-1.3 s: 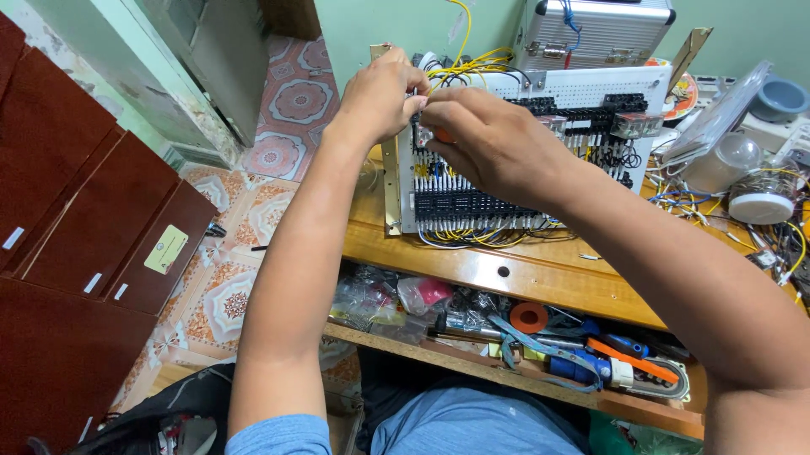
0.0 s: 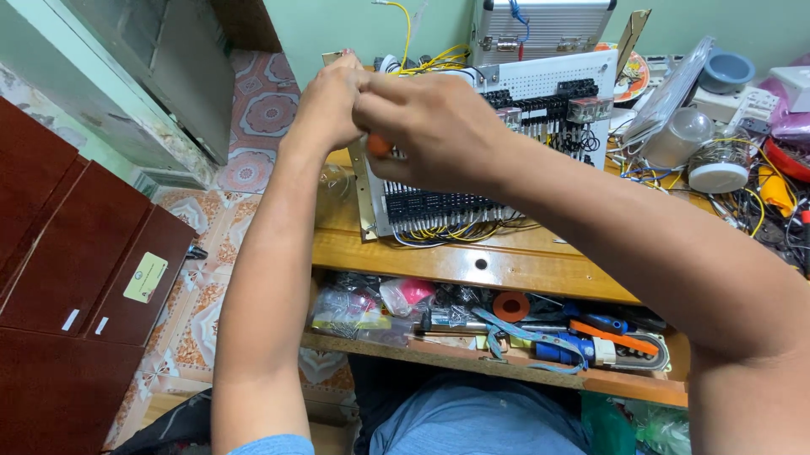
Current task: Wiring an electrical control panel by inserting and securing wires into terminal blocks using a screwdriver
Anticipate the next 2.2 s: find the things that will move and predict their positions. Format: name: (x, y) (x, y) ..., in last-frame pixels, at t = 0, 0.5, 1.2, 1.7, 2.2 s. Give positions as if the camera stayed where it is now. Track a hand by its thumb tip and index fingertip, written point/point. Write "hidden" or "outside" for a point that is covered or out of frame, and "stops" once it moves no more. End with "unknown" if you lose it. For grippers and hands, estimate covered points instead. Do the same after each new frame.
blue and orange screwdriver: (378, 143) (435, 101) (490, 59) (489, 62) (499, 62)
yellow wire: (408, 35) (425, 66) (434, 67) (454, 67) (456, 59)
left hand: (366, 107)/(372, 107) (401, 97)/(406, 90) (380, 86)/(401, 71) (464, 71)/(467, 69) (464, 61)/(463, 63)
right hand: (381, 142)/(379, 119) (454, 55)/(429, 51) (475, 72)/(477, 64) (471, 83)/(477, 73) (474, 87)/(480, 76)

